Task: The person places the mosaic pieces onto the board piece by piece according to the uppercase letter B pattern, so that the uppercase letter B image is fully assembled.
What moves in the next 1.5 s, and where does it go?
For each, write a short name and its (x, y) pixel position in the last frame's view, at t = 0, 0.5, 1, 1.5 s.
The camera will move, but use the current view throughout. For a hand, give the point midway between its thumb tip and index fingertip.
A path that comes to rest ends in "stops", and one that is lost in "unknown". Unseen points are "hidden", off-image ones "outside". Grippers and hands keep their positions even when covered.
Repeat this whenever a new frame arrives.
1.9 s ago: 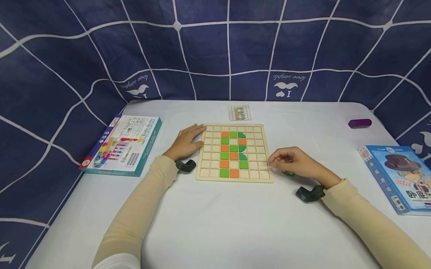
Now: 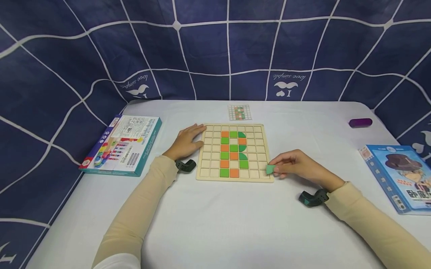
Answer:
dark green quarter-circle mosaic piece: (270, 170) (254, 171) (245, 173) hidden
right hand: (272, 169) (256, 171) (246, 173) unknown

